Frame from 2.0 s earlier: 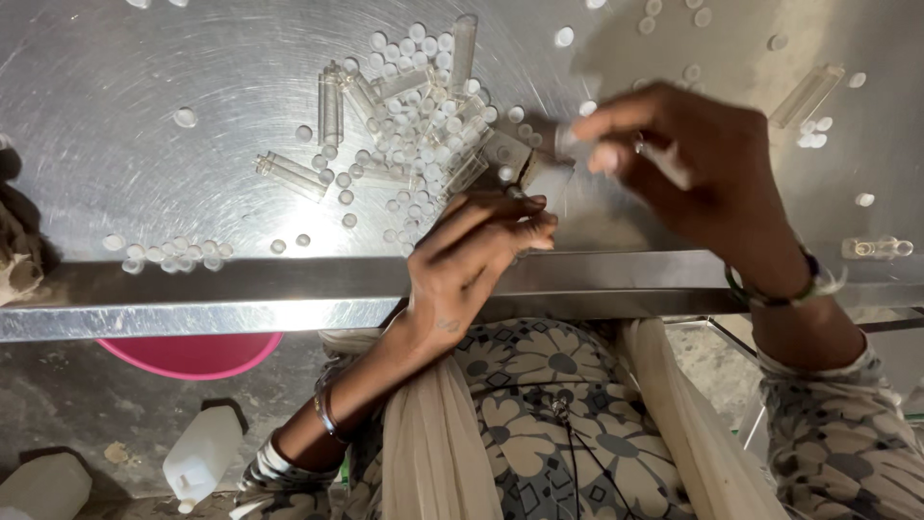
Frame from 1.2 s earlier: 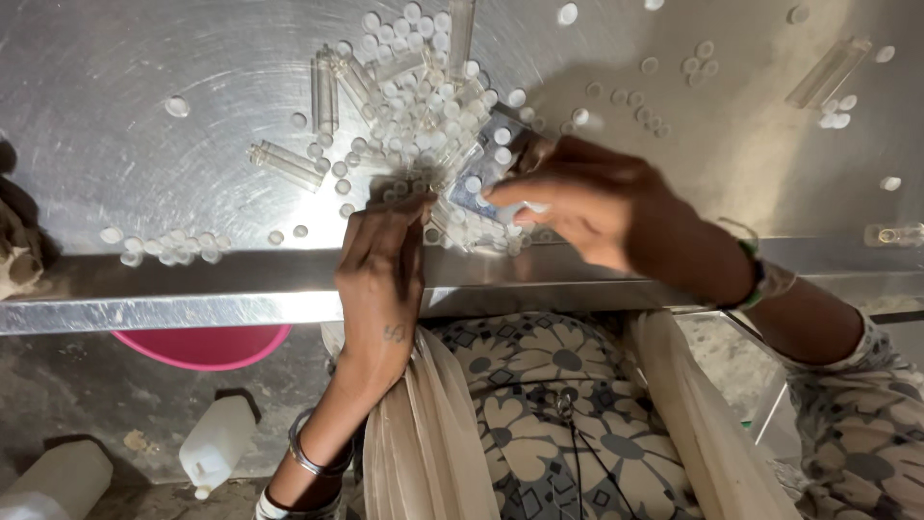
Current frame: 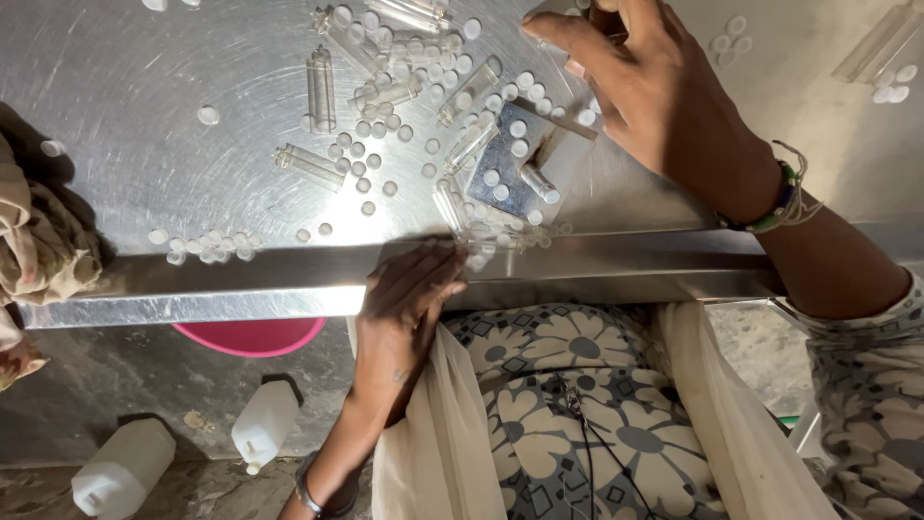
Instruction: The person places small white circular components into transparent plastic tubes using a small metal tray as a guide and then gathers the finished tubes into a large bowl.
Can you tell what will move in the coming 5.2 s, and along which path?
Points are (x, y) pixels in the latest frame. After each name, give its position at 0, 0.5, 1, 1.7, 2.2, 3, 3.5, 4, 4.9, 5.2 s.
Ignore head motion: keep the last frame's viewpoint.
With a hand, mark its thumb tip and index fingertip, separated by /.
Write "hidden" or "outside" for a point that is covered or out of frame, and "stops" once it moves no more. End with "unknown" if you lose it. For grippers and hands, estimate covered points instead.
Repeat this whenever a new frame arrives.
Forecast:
clear plastic tube: hidden (612, 38) (601, 59) (610, 80) (580, 227) (563, 115) (583, 100) (701, 105) hidden hidden
clear plastic tube: hidden (600, 20) (594, 43) (599, 76) (561, 176) (546, 92) (572, 83) (684, 92) hidden hidden
clear plastic tube: (469, 91) (469, 91) (469, 91) (469, 91) (469, 91) (469, 103) (519, 85) (555, 146) hidden hidden
left hand: (456, 281)/(455, 251) (443, 223)/(450, 205) (540, 201)/(534, 172) (568, 191)/(548, 136) (464, 276)/(442, 221) (467, 284)/(496, 265) (445, 243)/(467, 218) (548, 206)/(562, 183) (417, 210)/(411, 174) (403, 206)/(397, 146)
right hand: (603, 68)/(546, 27) (582, 51)/outside (585, 74)/(579, 29) (580, 92)/(581, 64) (599, 221)/(569, 204) (549, 85)/(529, 96) (584, 75)/(550, 65) (599, 145)/(605, 111) (551, 205)/(549, 192) (542, 208)/(534, 191)

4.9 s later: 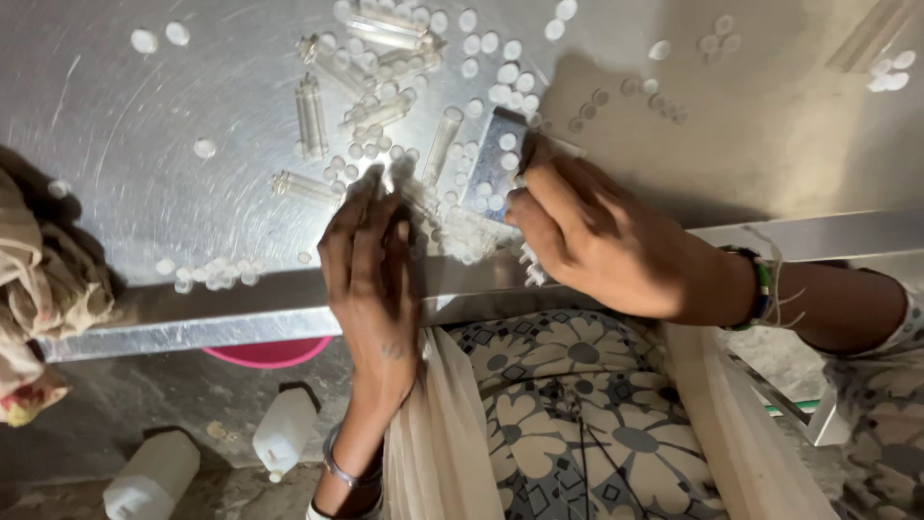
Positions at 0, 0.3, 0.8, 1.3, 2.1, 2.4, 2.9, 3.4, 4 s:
clear plastic tube: (388, 27) (388, 27) (373, 28) (513, 69) (512, 184) hidden hidden hidden hidden
clear plastic tube: (404, 62) (404, 62) (404, 62) (404, 62) (404, 62) (404, 62) (421, 9) (509, 89) (573, 112)
clear plastic tube: (378, 114) (378, 114) (378, 114) (378, 114) (378, 114) (352, 111) (345, 102) stops
bunch of capped clear tubes: (531, 264) (537, 249) (440, 69) (571, 92) (533, 242) (537, 236) (463, 31) (579, 91) (618, 104)
left hand: (401, 229)/(393, 194) (389, 224)/(378, 169) (414, 246)/(429, 201) (482, 212)/(482, 190) (457, 198)/(468, 178) (378, 207)/(375, 141) (412, 227)/(418, 200) (477, 223)/(488, 215) (499, 211)/(510, 214)
right hand: (528, 216)/(525, 203) (522, 219)/(512, 203) (441, 70)/(418, 60) (539, 94)/(531, 62) (524, 231)/(529, 202) (532, 231)/(514, 205) (443, 63)/(459, 35) (528, 131)/(547, 96) (563, 131)/(576, 91)

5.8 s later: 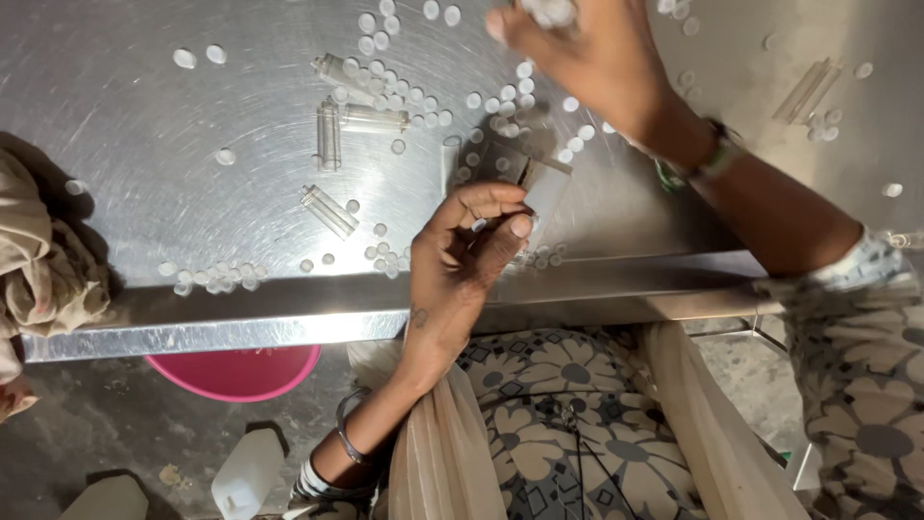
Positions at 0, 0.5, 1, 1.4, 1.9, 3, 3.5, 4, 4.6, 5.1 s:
clear plastic tube: (349, 78) (349, 78) (349, 78) (349, 78) (332, 72) (510, 199) hidden hidden hidden hidden
clear plastic tube: (372, 120) (372, 120) (372, 120) (372, 120) (372, 120) (372, 120) (372, 120) (372, 120) (566, 127) (580, 185)
bunch of capped clear tubes: (550, 12) (568, 22) (547, 255) (583, 227) hidden (554, 259) (629, 88) hidden hidden hidden
left hand: (525, 221)/(521, 191) (502, 205)/(495, 166) (455, 184)/(463, 157) (484, 198)/(483, 182) (518, 223)/(525, 204) (413, 255)/(413, 226) (431, 323)/(444, 288) (430, 310)/(454, 277) (497, 228)/(510, 214) (494, 221)/(495, 187)
right hand: (513, 46)/(519, 41) (536, 51)/(549, 36) (562, 256)/(546, 219) (520, 238)/(523, 209) (342, 78)/(348, 58) (515, 238)/(539, 221) (554, 158)/(567, 138) unknown

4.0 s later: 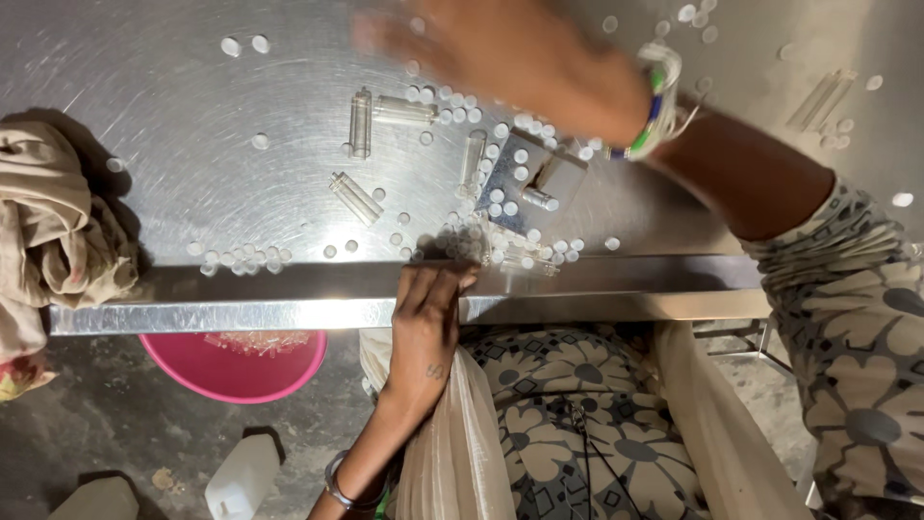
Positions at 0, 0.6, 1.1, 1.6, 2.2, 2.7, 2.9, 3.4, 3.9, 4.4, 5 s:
clear plastic tube: (404, 111) (594, 125) (604, 180) hidden hidden (639, 125) (649, 153) (594, 235) (621, 298) hidden hidden
clear plastic tube: (472, 163) (472, 163) (472, 163) (472, 163) (465, 167) (597, 129) (589, 157) (556, 208) (580, 272) hidden hidden
clear plastic tube: (525, 254) (525, 254) (525, 254) (525, 254) (525, 254) (525, 254) (525, 254) (525, 254) (525, 254) (525, 259) (610, 199)
bunch of capped clear tubes: hidden hidden hidden hidden hidden hidden hidden hidden hidden (565, 292) (640, 229)
left hand: (447, 298)/(474, 265) (525, 213)/(536, 202) (524, 204)/(526, 172) (455, 183)/(453, 167) (465, 204)/(454, 189) (549, 204)/(547, 183) (549, 205)/(547, 171) (481, 293)/(465, 241) (461, 310)/(486, 276) (453, 239)/(465, 225) (539, 189)/(548, 168)

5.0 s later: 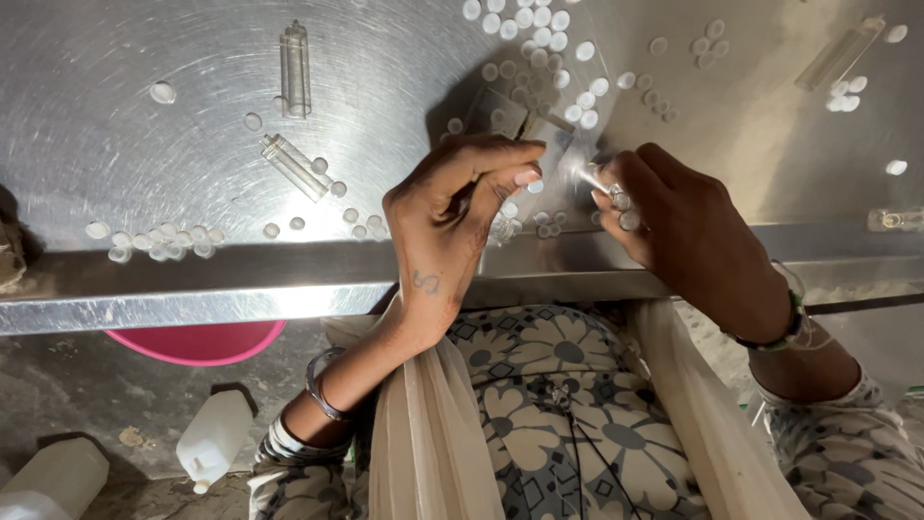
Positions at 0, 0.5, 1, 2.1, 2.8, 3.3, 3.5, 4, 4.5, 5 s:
clear plastic tube: (593, 178) (606, 189) (519, 174) hidden hidden hidden hidden hidden hidden hidden
clear plastic tube: (482, 213) (482, 213) (482, 213) (548, 227) (515, 171) (570, 128) hidden hidden hidden hidden
clear plastic tube: (294, 69) (294, 69) (294, 69) (294, 69) (294, 69) (294, 69) (294, 69) (402, 57) (609, 156) (538, 187)
bunch of capped clear tubes: (625, 211) (701, 217) (552, 217) (603, 264) (543, 212) (632, 134) (438, 29) (449, 61) (712, 161) (588, 229)
left hand: (516, 172)/(527, 148) (508, 212)/(531, 181) (390, 188)/(445, 117) (521, 195)/(539, 168) (485, 225)/(472, 189) (521, 280)/(562, 257) (501, 285)/(548, 266) (453, 241)/(487, 220) (503, 171)/(505, 150) (498, 193)/(500, 161)
right hand: (603, 215)/(618, 184) (611, 203)/(626, 173) (512, 186)/(530, 175) (558, 271)/(562, 240) (528, 213)/(546, 188) (522, 169)/(539, 138) (386, 85)/(416, 66) (439, 64)/(432, 41) (620, 177)/(641, 144) (548, 229)/(567, 197)

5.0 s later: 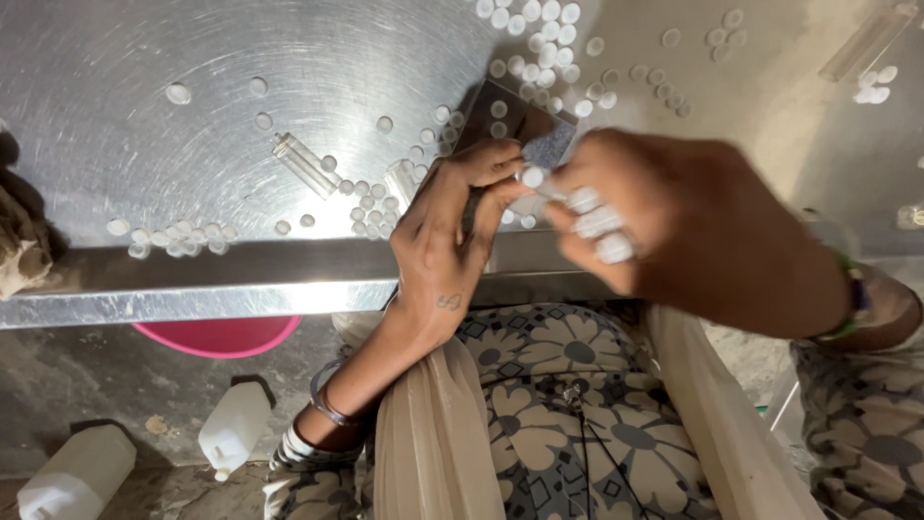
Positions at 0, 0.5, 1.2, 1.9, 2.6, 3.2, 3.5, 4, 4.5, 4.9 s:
clear plastic tube: (546, 182) (518, 167) hidden hidden hidden hidden hidden hidden hidden hidden
clear plastic tube: (403, 183) (403, 183) (542, 177) (699, 169) (548, 167) hidden hidden hidden hidden hidden
clear plastic tube: (306, 165) (306, 165) (306, 165) (306, 165) (306, 165) (264, 155) (386, 157) (635, 160) (603, 192) hidden
bunch of capped clear tubes: (599, 224) (565, 188) (655, 191) (776, 196) (565, 198) (631, 188) (670, 183) (745, 173) (705, 254) (539, 212)
left hand: (507, 188)/(509, 154) (397, 152)/(397, 137) (302, 166)/(273, 152) (557, 181)/(540, 110) (464, 297)/(454, 236) (475, 241)/(491, 219) (466, 223)/(474, 205) (515, 180)/(522, 155) (510, 164)/(505, 120) (494, 16)/outside
right hand: (558, 224)/(578, 192) (498, 209)/(523, 172) (462, 211)/(454, 195) (677, 188)/(704, 155) (522, 181)/(546, 150) (298, 161)/(249, 97) (370, 68)/(340, 29) (636, 162)/(678, 124) (601, 208)/(639, 182) (515, 183)/(521, 146)

